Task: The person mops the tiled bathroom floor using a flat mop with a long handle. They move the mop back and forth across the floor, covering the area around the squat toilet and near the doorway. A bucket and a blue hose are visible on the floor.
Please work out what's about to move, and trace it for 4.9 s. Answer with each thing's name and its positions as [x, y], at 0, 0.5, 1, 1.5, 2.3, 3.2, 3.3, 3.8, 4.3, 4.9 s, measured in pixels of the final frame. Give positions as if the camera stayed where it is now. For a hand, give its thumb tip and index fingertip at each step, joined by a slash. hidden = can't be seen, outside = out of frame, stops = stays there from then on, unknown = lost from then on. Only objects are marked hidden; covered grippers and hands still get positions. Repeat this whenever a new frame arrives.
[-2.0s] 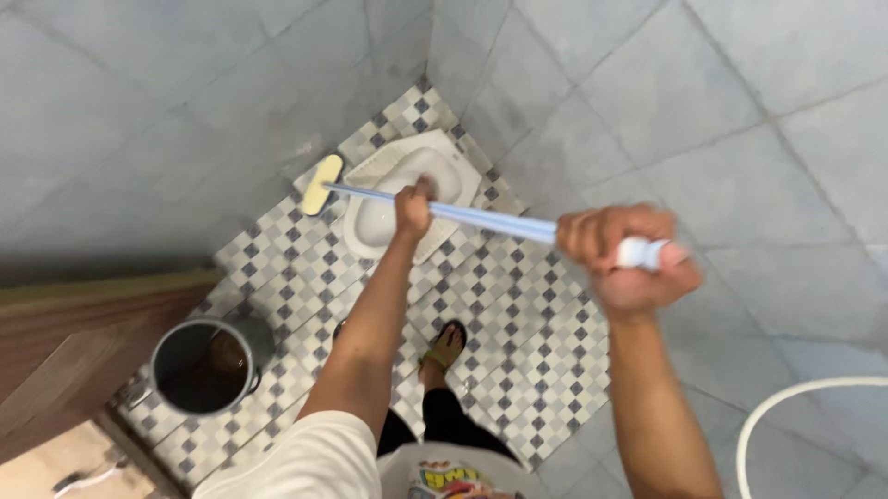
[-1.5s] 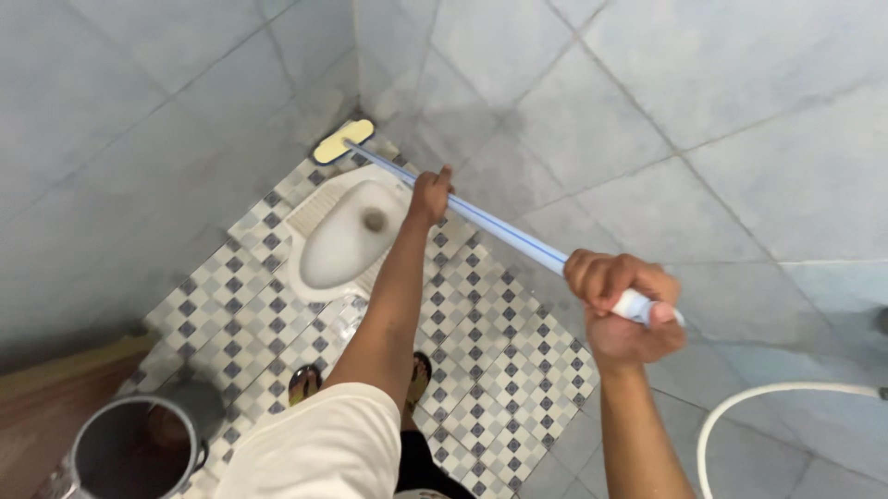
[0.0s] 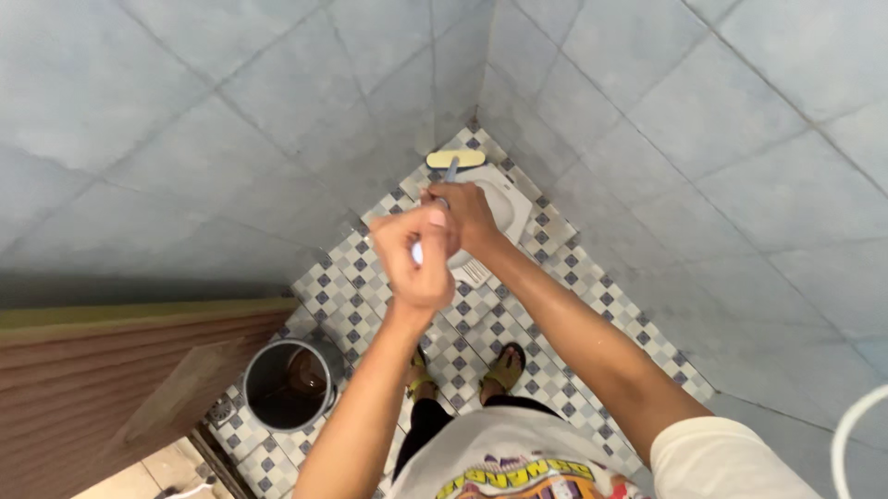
long-handled blue mop with yellow head: [450, 177] [474, 152] [416, 139] [425, 169] [419, 175] [450, 215] [446, 226] [481, 292] [473, 372] [462, 441]
left hand: [432, 212]/[441, 239] [475, 193]/[465, 191] [342, 104]/[373, 125] [363, 150]/[380, 175] [330, 145]/[357, 176] [379, 203]/[395, 224] [375, 210]/[391, 232] [425, 298]/[438, 321] [411, 420]/[432, 440] outside
right hand: [418, 197]/[429, 198] [446, 159]/[453, 162] [415, 129]/[422, 136] [433, 151]/[439, 167] [429, 168]/[433, 172] [464, 200]/[466, 217] [460, 208]/[462, 222] [485, 260]/[486, 268] [472, 328]/[469, 320] [452, 365]/[458, 338]

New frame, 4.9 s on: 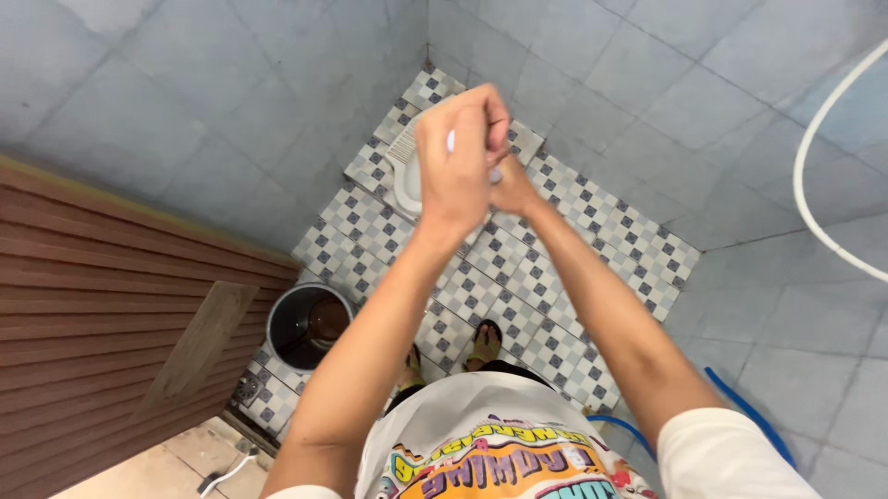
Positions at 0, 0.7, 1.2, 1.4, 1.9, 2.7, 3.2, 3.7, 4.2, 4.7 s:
long-handled blue mop with yellow head: [493, 173] [488, 169] [515, 222] [514, 226] [514, 190] [510, 182] [517, 189] [463, 207] [476, 194] [486, 205]
left hand: [481, 106]/[490, 143] [480, 154]/[489, 125] [522, 230]/[521, 211] [517, 233]/[516, 218] [510, 207]/[511, 194] [506, 196]/[507, 181] [508, 169]/[509, 194] [459, 192]/[460, 204] [464, 190]/[462, 195] [476, 197]/[472, 205]
right hand: [467, 179]/[467, 156] [492, 148]/[499, 174] [541, 227]/[542, 254] [549, 239]/[551, 263] [543, 204]/[550, 219] [531, 187]/[542, 204] [551, 198]/[567, 220] [510, 199]/[510, 225] [538, 185]/[537, 210] [561, 198]/[554, 218]

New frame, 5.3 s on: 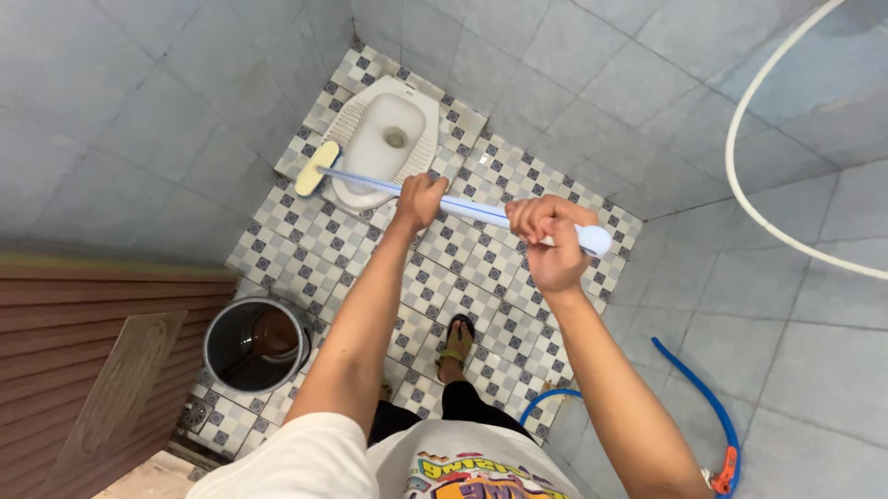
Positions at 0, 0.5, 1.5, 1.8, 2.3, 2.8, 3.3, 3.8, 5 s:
long-handled blue mop with yellow head: [455, 205] [519, 214] [573, 251] [572, 243] [604, 261] [659, 217] [641, 208] [585, 329] [494, 345]
left hand: [442, 187]/[440, 191] [500, 186]/[492, 211] [550, 225]/[541, 252] [552, 216]/[541, 238] [571, 239]/[566, 245] [625, 194]/[606, 216] [619, 182]/[599, 201] [558, 305]/[560, 293] [505, 328]/[504, 334]
right hand: [546, 220]/[540, 236] [658, 209]/[648, 233] [740, 242]/[726, 269] [735, 233]/[719, 260] [767, 273]/[752, 295] [816, 239]/[800, 253] [765, 246]/[754, 258] [680, 424]/[668, 432] [484, 411]/[491, 409]

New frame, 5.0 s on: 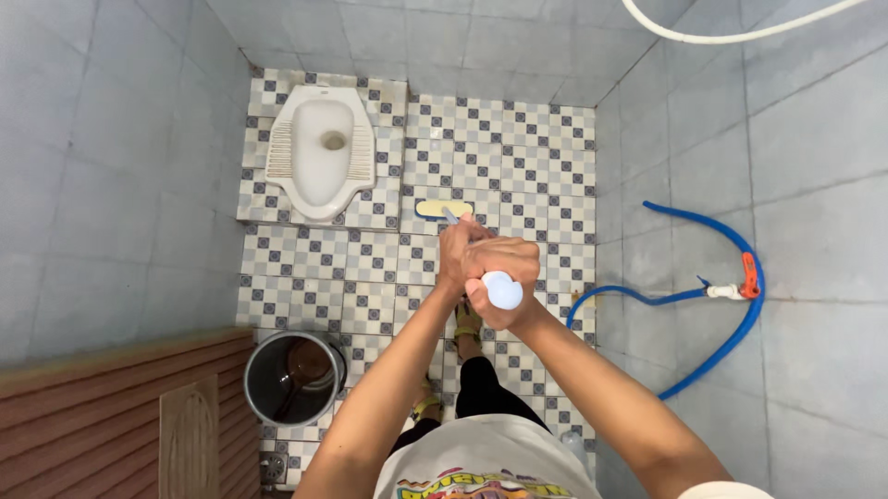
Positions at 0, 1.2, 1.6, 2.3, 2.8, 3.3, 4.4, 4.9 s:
long-handled blue mop with yellow head: [472, 243] [410, 215] [395, 170] [388, 153] [378, 143] [419, 163] [439, 157] [457, 166]
left hand: [484, 233]/[489, 243] [394, 266]/[409, 258] [367, 189]/[387, 199] [362, 165]/[382, 184] [338, 142]/[366, 163] [401, 173]/[417, 195] [402, 156]/[422, 182] [419, 137]/[437, 175]
right hand: [467, 280]/[481, 285] [398, 224]/[400, 218] [390, 177]/[390, 169] [391, 175]/[390, 166] [384, 162]/[379, 153] [415, 181]/[414, 175] [434, 176]/[435, 174] [450, 184]/[451, 185]

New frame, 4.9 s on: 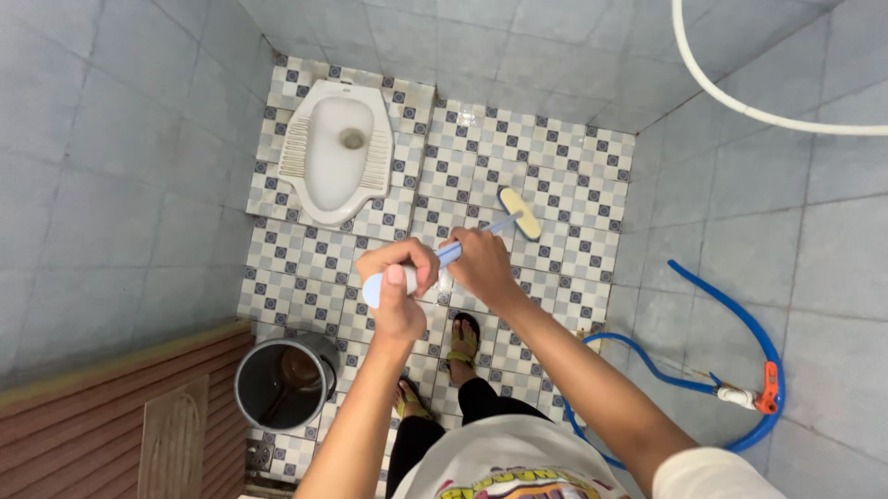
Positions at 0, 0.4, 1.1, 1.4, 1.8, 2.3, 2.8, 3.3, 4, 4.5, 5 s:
long-handled blue mop with yellow head: [450, 254] [463, 231] [469, 238] [466, 218] [469, 260] [423, 304] [407, 285] [411, 249] [446, 299] [512, 249] [630, 242]
left hand: [391, 270]/[418, 284] [393, 248]/[423, 261] [424, 268]/[439, 281] [403, 230]/[434, 247] [421, 277]/[435, 294] [344, 333]/[368, 339] [324, 332]/[346, 334] [327, 270]/[356, 280] [379, 345]/[385, 348] [479, 266]/[478, 279] [674, 301]/[656, 295]
right hand: [447, 251]/[449, 251] [458, 227]/[460, 222] [460, 236]/[471, 239] [462, 216]/[467, 212] [465, 252]/[475, 259] [429, 288]/[437, 291] [420, 262]/[427, 272] [424, 231]/[434, 236] [459, 281]/[461, 283] [519, 235]/[519, 237] [594, 223]/[606, 216]

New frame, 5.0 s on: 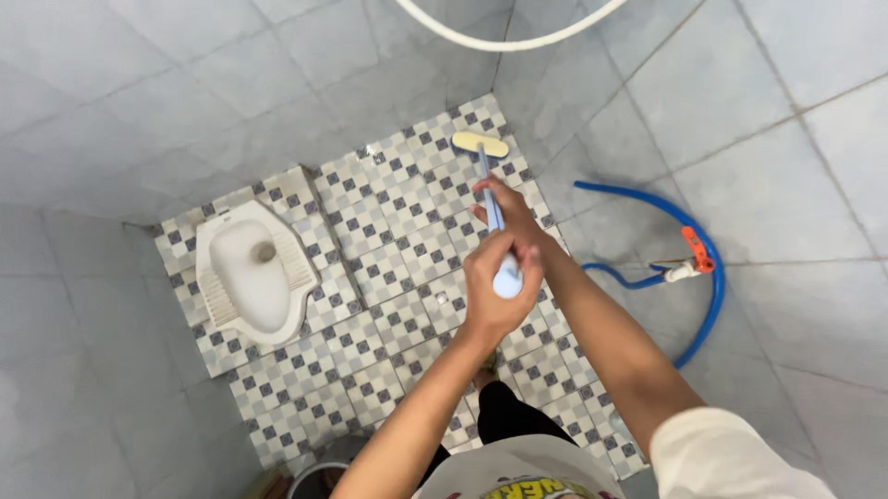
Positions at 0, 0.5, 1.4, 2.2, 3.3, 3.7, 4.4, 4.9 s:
long-handled blue mop with yellow head: [493, 211] [603, 223] [535, 214] [574, 226] [574, 346] [663, 446] [653, 407] [591, 394]
left hand: [537, 250]/[524, 252] [598, 246]/[605, 205] [534, 210]/[540, 193] [574, 219]/[581, 207] [575, 347]/[585, 335] [671, 478]/[695, 481] [666, 468]/[693, 470] [561, 388]/[571, 390]
right hand: [468, 205]/[473, 193] [728, 239]/[725, 249] [673, 246]/[634, 248] [729, 266]/[699, 267] outside outside [589, 445]/[587, 440] [614, 418]/[613, 411]

